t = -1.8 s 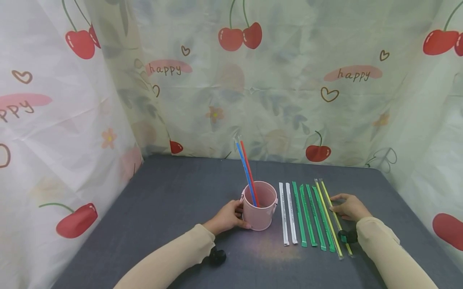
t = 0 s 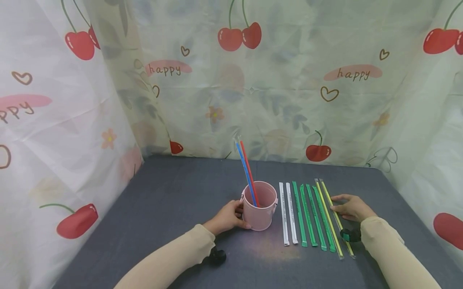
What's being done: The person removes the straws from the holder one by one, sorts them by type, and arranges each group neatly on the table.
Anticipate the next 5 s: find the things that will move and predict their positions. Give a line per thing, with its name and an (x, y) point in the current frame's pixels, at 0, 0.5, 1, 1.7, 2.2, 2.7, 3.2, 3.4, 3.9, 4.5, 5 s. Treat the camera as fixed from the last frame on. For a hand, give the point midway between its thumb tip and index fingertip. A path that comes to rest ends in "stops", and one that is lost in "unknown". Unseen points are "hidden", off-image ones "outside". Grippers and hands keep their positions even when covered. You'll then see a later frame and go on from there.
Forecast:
right hand: (327, 201) (327, 201) (329, 198) (309, 180) (299, 175) (287, 170) (272, 168) (267, 169) (258, 169) (253, 168) (251, 169)

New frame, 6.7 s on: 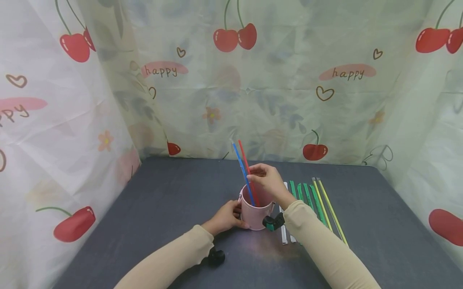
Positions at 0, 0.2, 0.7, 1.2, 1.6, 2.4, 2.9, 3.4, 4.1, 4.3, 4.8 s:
red wrapped straw: (249, 173) (249, 172) (251, 170) (256, 167) (263, 163) (283, 156) (297, 154) (302, 165) (315, 179) (317, 183) (328, 192)
right hand: (247, 172) (248, 171) (250, 169) (254, 164) (261, 158) (285, 145) (298, 143) (301, 151) (310, 163) (311, 168) (322, 180)

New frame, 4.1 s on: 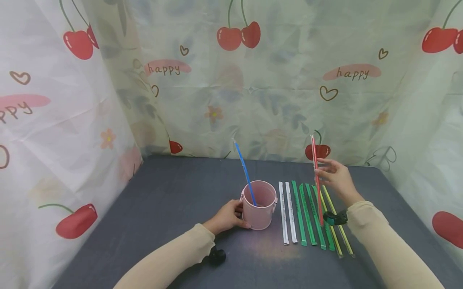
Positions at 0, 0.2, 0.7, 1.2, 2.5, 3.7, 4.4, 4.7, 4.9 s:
red wrapped straw: (318, 179) (320, 184) (330, 192) (337, 203) (342, 211) stops
right hand: (313, 164) (314, 169) (324, 180) (330, 189) (333, 197) stops

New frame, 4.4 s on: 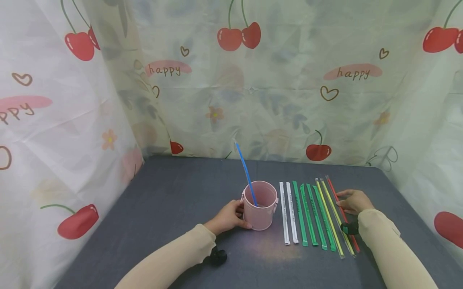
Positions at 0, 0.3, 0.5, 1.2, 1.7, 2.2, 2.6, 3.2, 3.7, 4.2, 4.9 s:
right hand: (333, 198) (333, 198) (333, 198) (333, 198) (333, 197) (334, 197) (334, 196) (333, 187) (320, 175) (303, 167) (273, 164)

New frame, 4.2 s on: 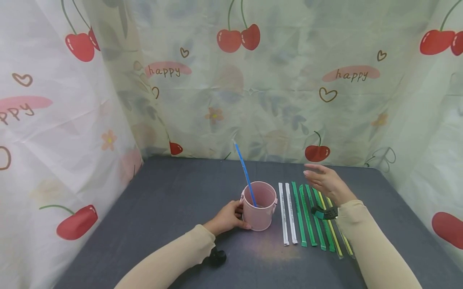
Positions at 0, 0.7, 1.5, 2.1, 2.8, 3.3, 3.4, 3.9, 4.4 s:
right hand: (302, 167) (272, 165) (250, 164) (248, 167) (246, 170) (245, 171) (245, 171) (246, 171) (249, 167)

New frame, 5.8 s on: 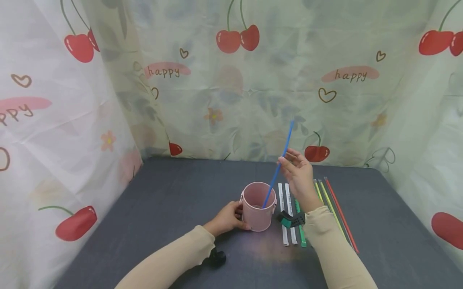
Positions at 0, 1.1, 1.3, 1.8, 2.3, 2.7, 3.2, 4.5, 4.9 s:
blue wrapped straw: (279, 165) (310, 163) (311, 169) (318, 180) (326, 186) (334, 192) (341, 199) (350, 215) (350, 216)
right hand: (282, 153) (313, 151) (315, 154) (316, 163) (319, 168) (325, 173) (332, 178) (340, 198) (339, 198)

